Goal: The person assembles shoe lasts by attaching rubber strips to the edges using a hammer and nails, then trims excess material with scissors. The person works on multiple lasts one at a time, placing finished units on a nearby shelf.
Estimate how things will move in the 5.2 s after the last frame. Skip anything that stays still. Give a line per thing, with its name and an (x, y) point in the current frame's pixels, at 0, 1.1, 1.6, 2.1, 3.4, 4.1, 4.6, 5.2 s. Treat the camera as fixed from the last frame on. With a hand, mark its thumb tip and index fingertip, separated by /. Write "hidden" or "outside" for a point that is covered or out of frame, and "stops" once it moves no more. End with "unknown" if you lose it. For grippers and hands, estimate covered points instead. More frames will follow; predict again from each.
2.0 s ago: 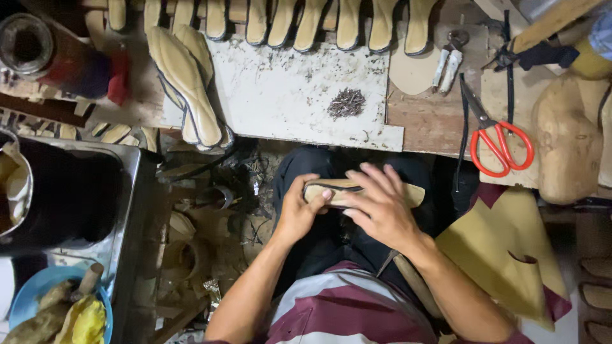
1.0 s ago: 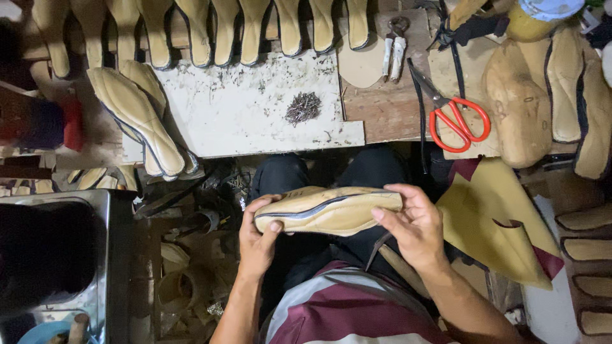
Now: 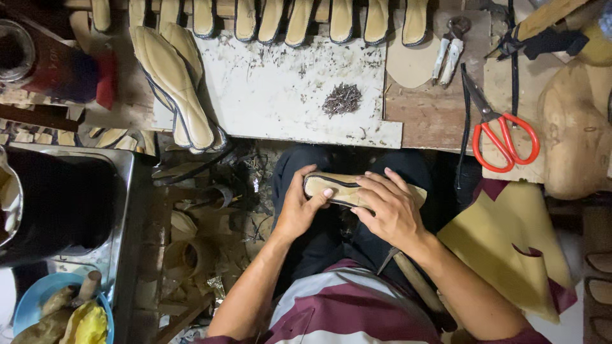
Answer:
wooden-handled hammer: (413, 277) (413, 277) (413, 277) (413, 277) (413, 277) (408, 269) (368, 232) (350, 221)
left hand: (329, 189)/(318, 168) (326, 182)/(317, 168) (327, 181)/(318, 167) (327, 179)/(318, 165) (314, 178)/(312, 162) (323, 177)/(313, 164) stops
right hand: (356, 209)/(359, 192) (351, 94)/(354, 87) (351, 88)/(353, 83) (337, 135)/(338, 134) (303, 179)/(308, 175) (390, 274)/(393, 240) (367, 251)/(374, 219) (347, 226)/(357, 198)

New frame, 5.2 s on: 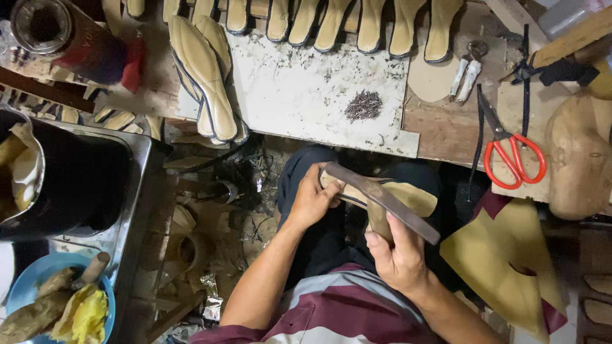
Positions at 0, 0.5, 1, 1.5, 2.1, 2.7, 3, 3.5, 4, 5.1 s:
wooden shoe last with black-edged tan insole: (381, 193) (380, 194) (373, 200) (398, 231) (387, 256) (382, 247) (369, 237) (351, 226) (348, 226) (355, 226)
wooden-handled hammer: (381, 222) (373, 221) (421, 284) (440, 308) stops
left hand: (338, 182)/(333, 170) (336, 183)/(332, 166) (336, 189)/(328, 174) (348, 242)/(337, 223) (385, 260)/(386, 227) (385, 243)/(383, 220) (371, 219)/(366, 202) (348, 198)/(348, 189) (345, 197)/(346, 189) (357, 196)/(356, 188)
right hand: (367, 228)/(380, 202) (360, 230)/(364, 203) (422, 303)/(421, 279) (426, 244)/(438, 221) (386, 265)/(395, 238) (387, 248)/(389, 225) (394, 226)/(396, 203) (393, 153)/(396, 139) (368, 124)/(371, 113) (382, 105)/(383, 104)

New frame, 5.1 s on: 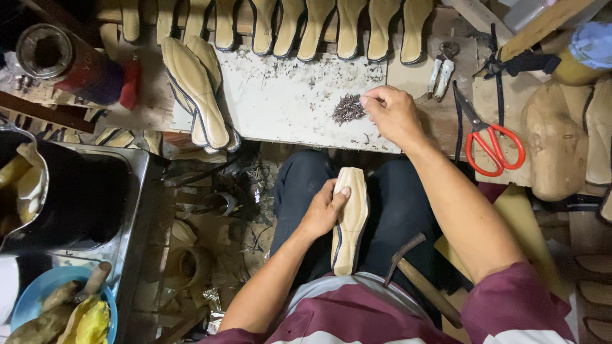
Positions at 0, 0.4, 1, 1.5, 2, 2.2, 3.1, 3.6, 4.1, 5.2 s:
wooden shoe last with black-edged tan insole: (349, 220) (373, 227) (375, 232) (372, 231) (375, 230) (375, 232) (374, 229) (373, 230) (390, 211) (339, 233)
wooden-handled hammer: (421, 285) (421, 285) (421, 285) (421, 285) (438, 265) (457, 251) (468, 251) (431, 242) (422, 282) (431, 295)
red-handled scissors: (483, 132) (483, 132) (483, 132) (483, 132) (483, 132) (483, 132) (483, 132) (483, 132) (483, 132) (455, 217)
left hand: (348, 190)/(347, 184) (388, 200)/(382, 191) (392, 208)/(392, 196) (386, 208)/(390, 202) (386, 207)/(391, 203) (387, 209)/(389, 205) (393, 216)/(386, 196) (392, 215)/(384, 198) (399, 238)/(389, 198) (330, 188)/(338, 181)
right hand: (364, 101)/(365, 101) (383, 129)/(381, 130) (402, 204)/(398, 205) (393, 207)/(400, 207) (421, 283)/(430, 253) (424, 261)/(433, 240) (440, 261)/(441, 248) (414, 251)/(419, 238) (420, 289)/(426, 267) (429, 240)/(435, 222)

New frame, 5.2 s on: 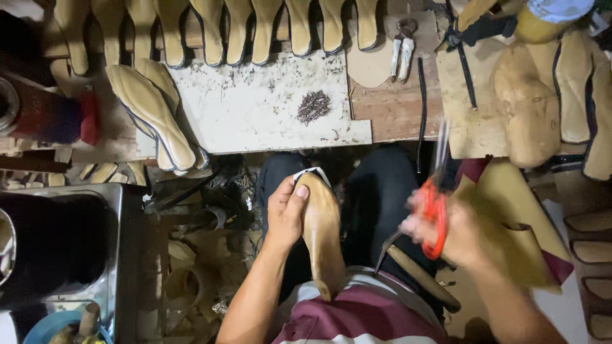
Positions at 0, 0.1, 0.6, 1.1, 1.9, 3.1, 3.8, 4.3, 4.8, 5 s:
wooden shoe last with black-edged tan insole: (320, 231) (324, 237) (328, 257) (330, 258) (344, 266) (365, 262) (295, 192) (251, 190) (254, 201) (251, 209)
red-handled scissors: (435, 196) (383, 235) (369, 251) (375, 253) (386, 252) (398, 213) (410, 208) (367, 233) (366, 234) (371, 241)
left hand: (304, 188)/(312, 178) (303, 193)/(312, 183) (305, 213)/(316, 201) (309, 218)/(320, 204) (327, 230)/(340, 216) (360, 225)/(359, 191) (357, 227)/(359, 203) (309, 202)/(303, 185) (323, 222)/(320, 205) (322, 229)/(317, 212)
right hand: (413, 224)/(418, 204) (380, 253)/(390, 238) (362, 265)/(379, 257) (368, 268)/(380, 252) (376, 263)/(390, 253) (375, 231)/(389, 217) (371, 215)/(366, 209) (356, 247)/(375, 239) (359, 247)/(370, 233) (367, 251)/(381, 247)

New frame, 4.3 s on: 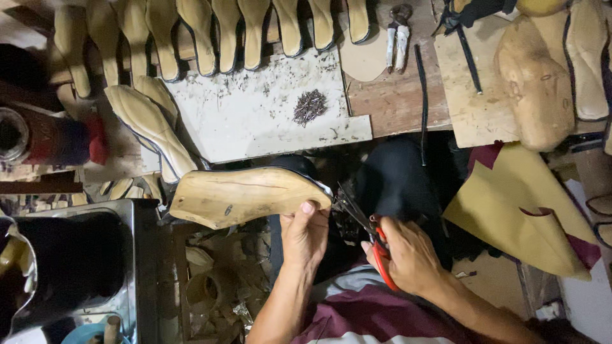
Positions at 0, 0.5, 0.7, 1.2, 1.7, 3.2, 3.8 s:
wooden shoe last with black-edged tan insole: (251, 196) (255, 206) (254, 214) (253, 227) (250, 205) (302, 246) (367, 191)
red-handled scissors: (371, 232) (370, 234) (375, 241) (374, 239) (381, 227) (462, 92) (462, 92)
left hand: (309, 205)/(304, 187) (326, 223)/(322, 206) (327, 230)/(321, 212) (333, 241)/(329, 222) (317, 225)/(313, 207) (313, 198)/(305, 185) (326, 218)/(300, 183)
right hand: (363, 246)/(382, 236) (366, 246)/(376, 231) (375, 249)/(389, 244) (370, 247)/(385, 242) (368, 240)/(391, 240) (398, 181)/(400, 158) (382, 239)/(386, 177)

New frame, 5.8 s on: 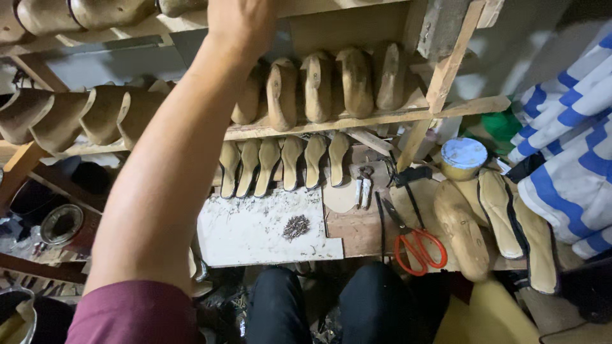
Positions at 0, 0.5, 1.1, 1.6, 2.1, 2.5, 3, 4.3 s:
bare wooden shoe last: hidden hidden (278, 144) (316, 311) (306, 305) (314, 303) stops
bunch of black-edged tan insoles: (161, 239) (161, 239) (161, 239) (161, 239) (161, 239) (161, 239) (156, 236) (121, 234)

